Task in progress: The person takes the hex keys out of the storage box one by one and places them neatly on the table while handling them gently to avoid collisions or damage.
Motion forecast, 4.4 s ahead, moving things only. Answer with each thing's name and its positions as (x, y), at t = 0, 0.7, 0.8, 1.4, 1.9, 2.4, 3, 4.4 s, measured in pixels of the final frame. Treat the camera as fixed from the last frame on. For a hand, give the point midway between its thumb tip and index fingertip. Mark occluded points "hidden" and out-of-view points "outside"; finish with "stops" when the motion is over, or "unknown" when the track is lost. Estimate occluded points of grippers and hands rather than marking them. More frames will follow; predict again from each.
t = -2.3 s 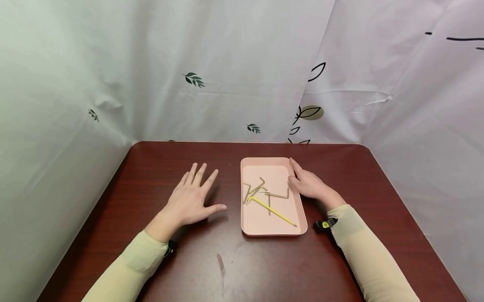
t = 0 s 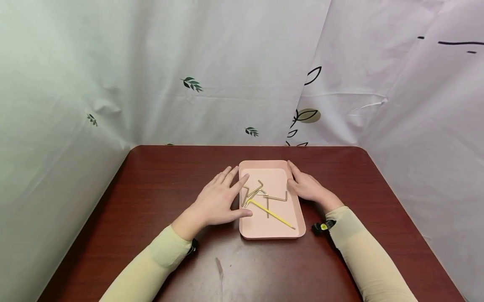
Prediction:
left hand: (246, 195) (255, 199) (257, 200) (260, 203) (261, 209) (261, 214) (261, 217) (266, 216)

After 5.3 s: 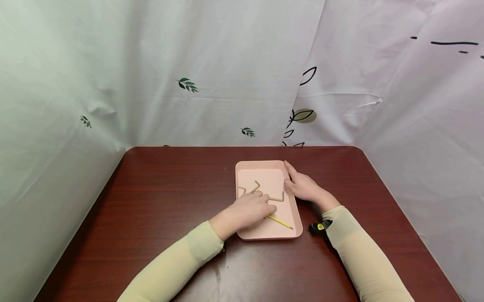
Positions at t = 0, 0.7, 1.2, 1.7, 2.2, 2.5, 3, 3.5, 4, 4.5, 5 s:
long yellow hex key: (270, 216) (270, 216) (271, 215) (272, 214) (272, 212) (272, 210) (270, 208) (268, 203) (263, 198) (258, 192) (251, 185)
left hand: (264, 217) (266, 216) (267, 215) (267, 214) (266, 214) (265, 212) (265, 209) (259, 204) (253, 198) (247, 194) (243, 187)

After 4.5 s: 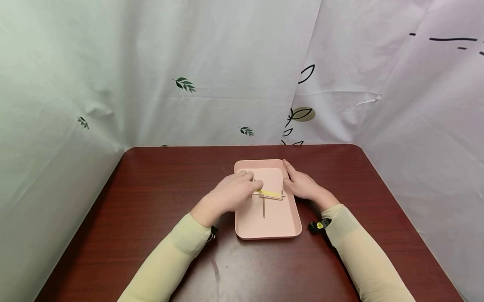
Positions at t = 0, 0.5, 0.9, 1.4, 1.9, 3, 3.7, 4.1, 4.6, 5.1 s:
long yellow hex key: (256, 191) (250, 184) (243, 179) (231, 176) (218, 176) (195, 176) (182, 177) (174, 179) stops
left hand: (246, 194) (241, 186) (237, 183) (225, 178) (213, 178) (189, 178) (177, 179) (169, 179) (166, 180) (167, 184)

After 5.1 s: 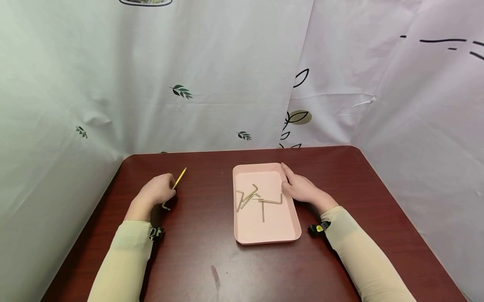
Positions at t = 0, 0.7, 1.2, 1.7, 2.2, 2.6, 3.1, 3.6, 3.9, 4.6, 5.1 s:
long yellow hex key: (173, 188) (181, 188) (187, 188) (194, 188) (200, 187) (204, 185) (209, 185) stops
left hand: (166, 190) (173, 192) (179, 192) (187, 193) (194, 191) (198, 190) (203, 190) stops

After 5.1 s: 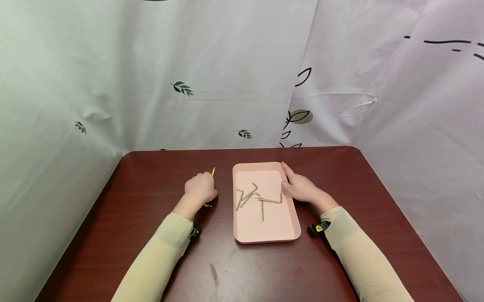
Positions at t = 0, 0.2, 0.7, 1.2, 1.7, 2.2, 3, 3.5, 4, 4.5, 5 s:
left hand: (206, 188) (206, 188) (208, 189) (207, 189) (209, 186) (211, 184) (218, 183) (227, 183) (234, 182) (245, 181) (256, 186)

